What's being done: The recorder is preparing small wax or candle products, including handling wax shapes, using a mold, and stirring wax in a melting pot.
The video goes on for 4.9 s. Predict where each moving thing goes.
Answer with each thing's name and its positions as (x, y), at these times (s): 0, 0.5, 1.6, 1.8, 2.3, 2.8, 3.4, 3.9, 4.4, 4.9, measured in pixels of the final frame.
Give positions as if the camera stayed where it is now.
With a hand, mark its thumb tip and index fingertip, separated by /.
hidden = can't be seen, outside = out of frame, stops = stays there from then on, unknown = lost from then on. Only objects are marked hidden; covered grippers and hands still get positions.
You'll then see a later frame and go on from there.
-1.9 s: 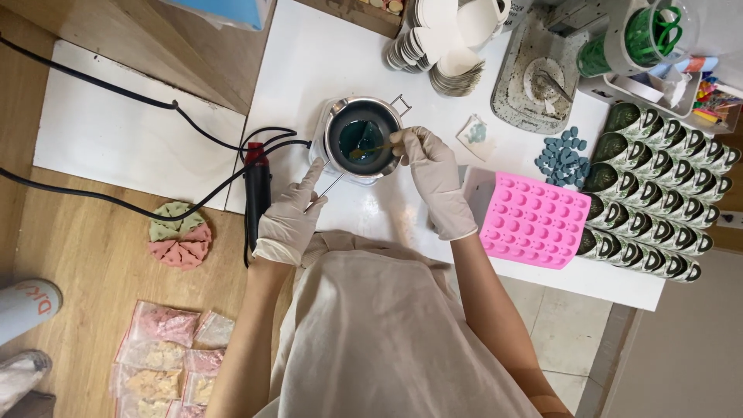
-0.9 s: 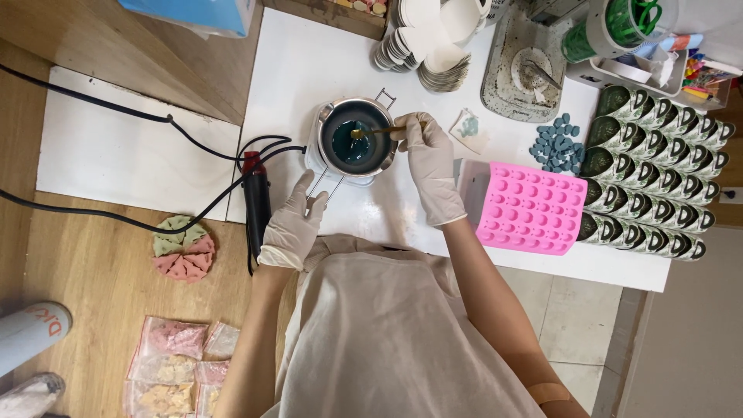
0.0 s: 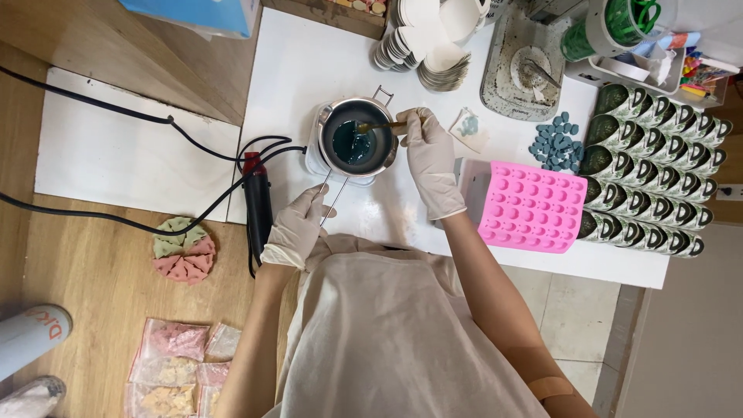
gold stirring spoon: (381, 125) (386, 135) (374, 149) (378, 151) (358, 118) (358, 106) (369, 108) (376, 108) (365, 115) (355, 123)
left hand: (321, 201)/(328, 188) (322, 201)/(329, 189) (327, 198)/(333, 188) (324, 196)/(332, 189) (297, 167)/(302, 166) (295, 162)/(295, 170) (297, 163)/(299, 169) (298, 165)/(300, 175) stops
right hand: (412, 115)/(401, 120) (418, 122)/(406, 128) (404, 130)/(392, 139) (405, 128)/(394, 137) (371, 91)/(370, 103) (356, 73)/(364, 73) (370, 72)/(376, 80) (378, 73)/(379, 85) (361, 84)/(366, 89) (345, 90)/(353, 88)

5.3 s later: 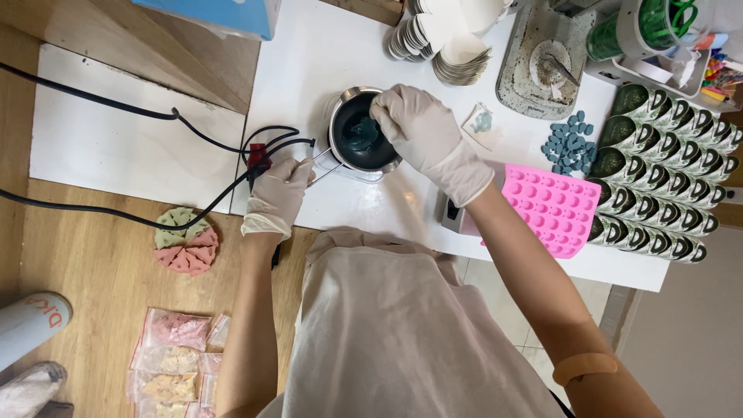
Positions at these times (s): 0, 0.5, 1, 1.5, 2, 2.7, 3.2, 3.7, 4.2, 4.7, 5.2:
gold stirring spoon: (367, 124) (382, 157) (378, 167) (389, 152) (401, 140) (402, 147) (404, 137) (406, 126) (401, 122) (398, 116) (390, 134)
left hand: (310, 164)/(311, 175) (321, 177)/(323, 189) stops
right hand: (377, 110)/(383, 106) (389, 178)/(385, 158) (389, 186)/(387, 174) (429, 146)/(412, 148) (438, 140)/(422, 139) (432, 140)/(422, 142) (432, 131)/(425, 132) (435, 126)/(427, 125) (424, 122)/(422, 120) (416, 122)/(414, 120) (410, 131)/(404, 133)

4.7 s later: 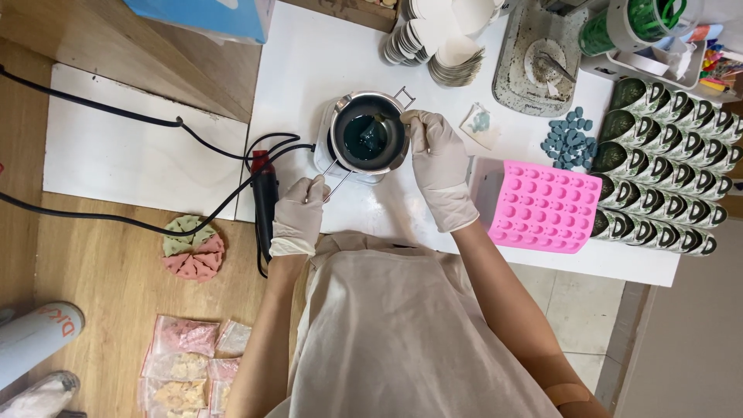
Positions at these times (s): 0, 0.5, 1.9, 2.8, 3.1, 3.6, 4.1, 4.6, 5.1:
gold stirring spoon: (394, 118) (387, 137) (390, 138) stops
left hand: (321, 182)/(326, 193) (321, 183)/(327, 193) (328, 173)/(325, 162) (418, 172)/(406, 151) (419, 169)/(404, 147) (411, 184)/(401, 157) (395, 188)/(385, 166) (409, 179)/(399, 156) (412, 167)/(393, 146)
right hand: (411, 122)/(408, 120) (405, 131)/(400, 133) (419, 151)/(427, 129) (531, 217)/(523, 200) (542, 221)/(536, 206) (570, 219)/(560, 206) (637, 217)/(623, 206) (631, 207)/(617, 200) (622, 205)/(608, 198)

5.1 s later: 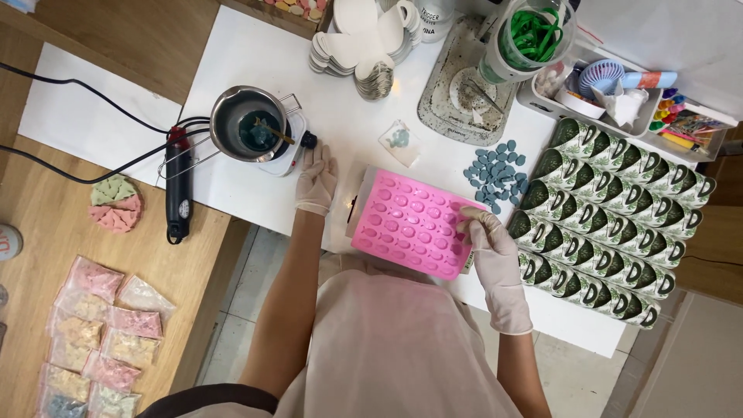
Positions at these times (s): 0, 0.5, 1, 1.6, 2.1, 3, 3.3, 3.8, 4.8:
handful of blue wax shapes: (497, 175) (497, 175) (497, 175) (491, 165) (482, 167) (489, 160) (502, 168) (450, 203) (399, 205)
pile of blue wax shapes: hidden hidden hidden hidden hidden hidden (548, 170) (548, 170) (492, 166)
left hand: (321, 164)/(309, 142) (318, 161)/(310, 138) (315, 157)/(318, 146) (316, 196)/(324, 184) (330, 211)/(336, 201) (345, 204)/(353, 192) (455, 162)/(481, 155) (452, 186)/(475, 188) (443, 204)/(444, 201)
right hand: (472, 225)/(461, 215) (506, 218)/(496, 207) (552, 229)/(549, 218) (480, 187)/(512, 142) (478, 178)/(496, 155) (501, 152)/(503, 148) (522, 168)/(515, 164) (462, 201)/(480, 179) (497, 211)/(500, 176)

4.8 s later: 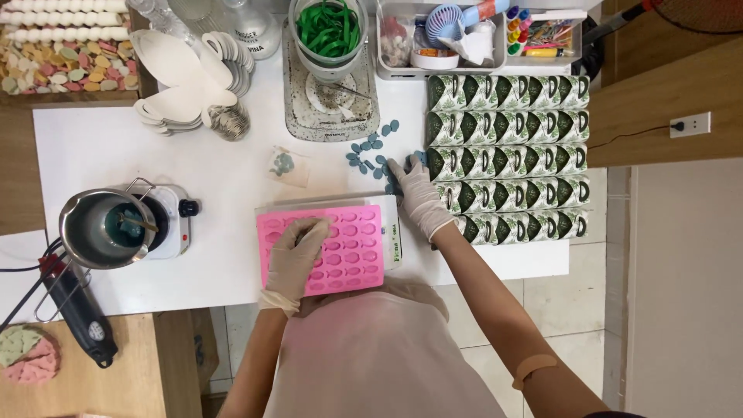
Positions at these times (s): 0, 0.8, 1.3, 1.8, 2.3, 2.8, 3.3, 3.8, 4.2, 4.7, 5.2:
handful of blue wax shapes: (302, 236) (299, 244) (305, 234) (300, 231) (302, 234) (301, 227) (309, 219) (310, 220) (308, 222) (316, 199) (367, 163)
left hand: (324, 229)/(328, 224) (314, 240)/(316, 230) (321, 232)/(325, 223) (313, 230)/(318, 222) (316, 231)/(322, 222) (315, 226)/(322, 219) (310, 208)/(319, 205) (309, 206)/(316, 203) (306, 206)/(313, 202) (308, 181)/(319, 177) (346, 137)/(361, 135)
right hand: (404, 194)/(391, 160) (404, 183)/(402, 164) (403, 188)/(410, 174) (393, 175)/(417, 158) (386, 167)/(405, 143) (361, 176)/(391, 120) (357, 169)/(382, 122) (363, 162)/(372, 139) (369, 148)/(375, 148) (405, 115)/(397, 130) (405, 105)/(390, 138)

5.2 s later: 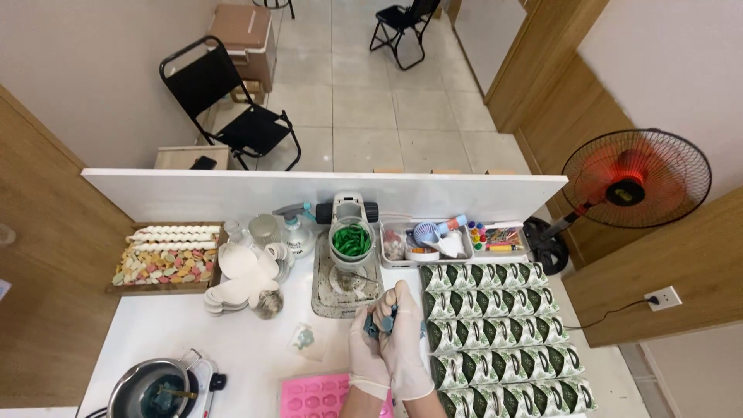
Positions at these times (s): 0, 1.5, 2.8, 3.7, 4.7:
handful of blue wax shapes: (378, 324) (184, 275) (159, 252) (191, 263) (191, 263)
left hand: (362, 309)/(373, 307) (179, 261)/(184, 257) (168, 262)/(175, 256) (306, 354)/(306, 342) (320, 348)/(317, 340)
right hand: (402, 282)/(394, 304) (191, 235)/(177, 241) (220, 257)/(215, 261) (398, 350)/(409, 316) (420, 339)/(421, 318)

